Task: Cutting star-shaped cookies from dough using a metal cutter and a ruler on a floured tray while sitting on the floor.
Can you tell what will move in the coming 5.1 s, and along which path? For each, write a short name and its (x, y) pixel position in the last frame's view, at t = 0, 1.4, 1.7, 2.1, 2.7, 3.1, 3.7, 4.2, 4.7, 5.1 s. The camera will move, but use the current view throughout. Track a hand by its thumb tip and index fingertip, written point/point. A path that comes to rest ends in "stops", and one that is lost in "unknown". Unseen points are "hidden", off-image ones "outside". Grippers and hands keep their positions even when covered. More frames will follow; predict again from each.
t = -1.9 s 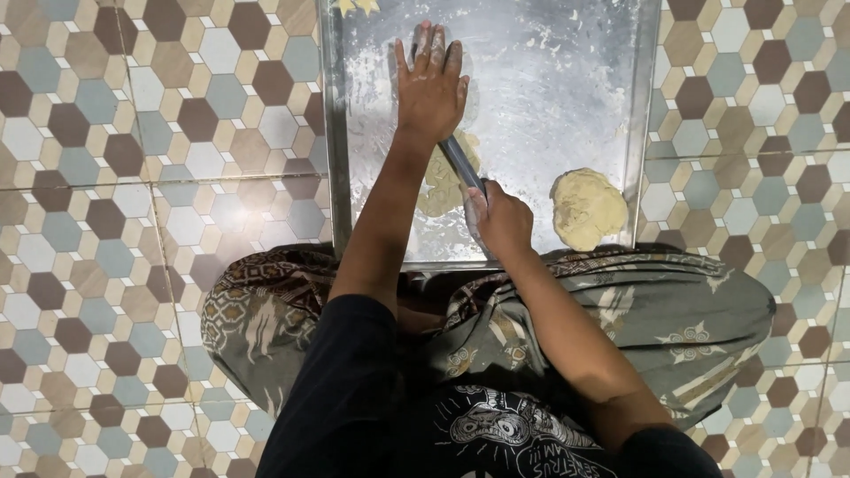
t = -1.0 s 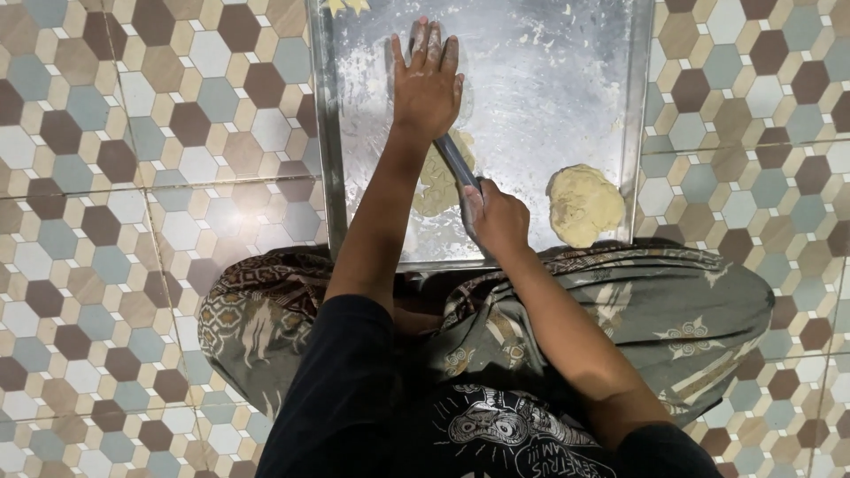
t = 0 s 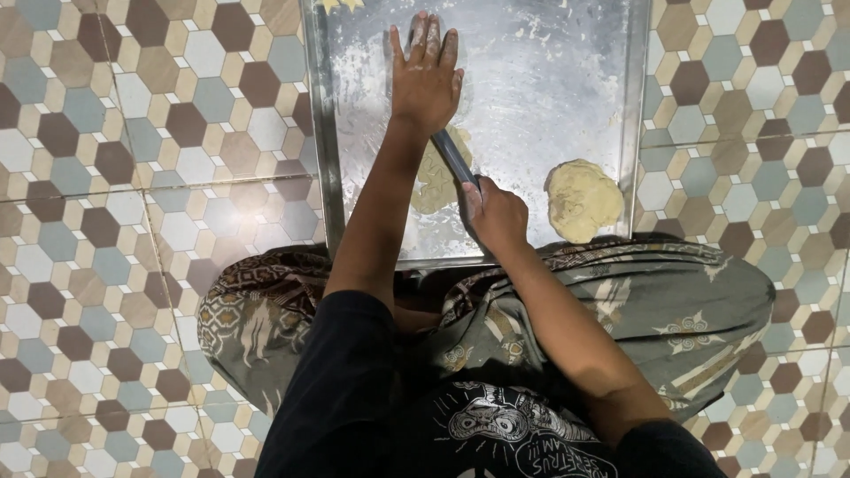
dark gray rod: (444, 141) (455, 131) (459, 130) (440, 137) (442, 124) (440, 131) (431, 144) (441, 143) (442, 133) (444, 141)
left hand: (461, 70)/(450, 30) (423, 53)/(405, 9) (392, 134)/(382, 108) (426, 124)/(421, 105) (423, 123)/(421, 111) (411, 118)/(409, 90) (382, 106)/(378, 82) (398, 119)/(400, 91) (424, 122)/(421, 103) (424, 122)/(420, 106)
right hand: (470, 191)/(482, 185) (474, 185)/(486, 185) (477, 183)/(491, 176) (469, 181)/(479, 155) (474, 179)/(483, 149) (473, 182)/(483, 151) (469, 185)/(474, 151) (472, 183)/(482, 150) stops

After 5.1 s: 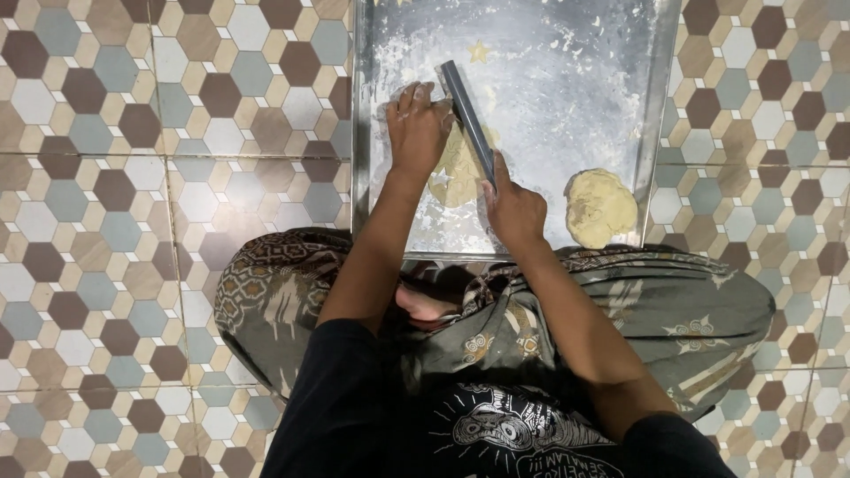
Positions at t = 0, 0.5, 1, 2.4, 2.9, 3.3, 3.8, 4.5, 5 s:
dark gray rod: (475, 133) (551, 111) (541, 111) (538, 131) stops
larger metal star cutter: (452, 110) (454, 111) (454, 109) (413, 108) stops
left hand: (448, 119)/(446, 104) (449, 124)/(441, 100) (450, 123)/(444, 102) (399, 219)/(389, 190) (429, 192)/(435, 179) (432, 193)/(437, 182) (434, 198)/(437, 186) (443, 196)/(443, 186) (445, 193)/(447, 185)
right hand: (487, 184)/(502, 151) (532, 174)/(557, 152) (525, 173)/(547, 152) (511, 167)/(512, 149) (513, 202)/(517, 188) (514, 208)/(520, 193) (513, 206)/(515, 193) (477, 222)/(473, 201) (481, 209)/(476, 208)

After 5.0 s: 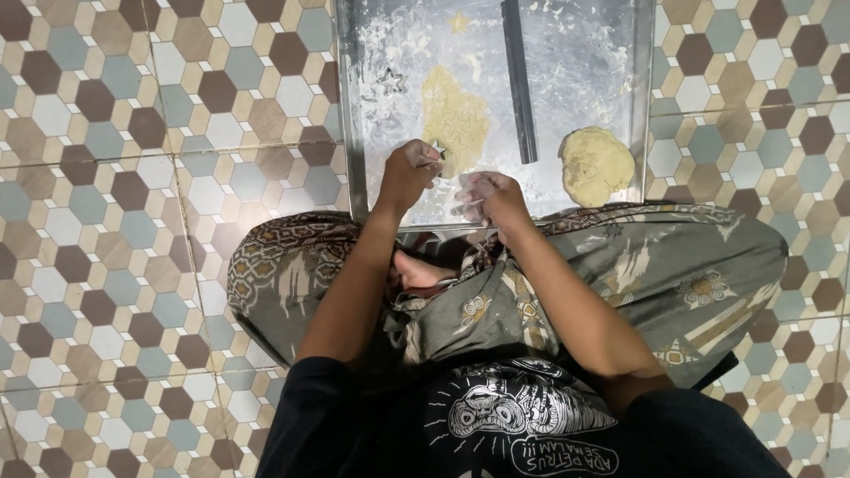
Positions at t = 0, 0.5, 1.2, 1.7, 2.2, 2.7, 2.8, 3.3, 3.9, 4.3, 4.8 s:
small silver star cutter: (436, 151) (436, 150) (436, 154) (433, 159) (436, 168) (438, 173) (438, 173) (433, 171) (433, 173) (428, 175) (435, 163)
left hand: (437, 167)/(438, 159) (437, 167)/(436, 161) (427, 173)/(430, 167) (425, 176)/(428, 170) (441, 180)/(435, 175) (445, 181)/(437, 175) (443, 179)/(437, 173) (436, 178)/(433, 173) (423, 180)/(420, 175) (421, 184)/(419, 179) (429, 172)/(433, 167)

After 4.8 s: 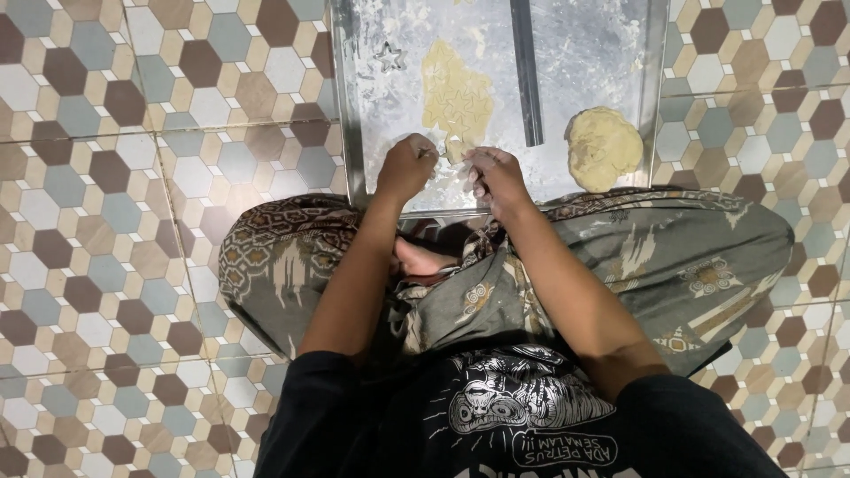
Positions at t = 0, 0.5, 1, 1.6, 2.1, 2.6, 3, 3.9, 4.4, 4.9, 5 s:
small silver star cutter: (434, 146) (439, 143) (446, 147) (457, 162) (460, 166) (462, 170) (461, 169) (474, 177) (463, 160) stops
left hand: (428, 156)/(432, 151) (432, 153)/(436, 148) (432, 138)/(422, 135) (459, 153)/(455, 161) (457, 157)/(452, 162) (459, 163)/(455, 165) (458, 162)/(455, 163) stops
right hand: (472, 154)/(469, 156) (467, 154)/(467, 157) (463, 146)/(468, 158) (462, 165)/(468, 175) (462, 170)/(467, 176) (461, 172)/(466, 177) (463, 174)/(466, 177) (478, 178)/(482, 182) (472, 158)/(468, 163) (476, 157)/(474, 164) (477, 157)/(475, 164)

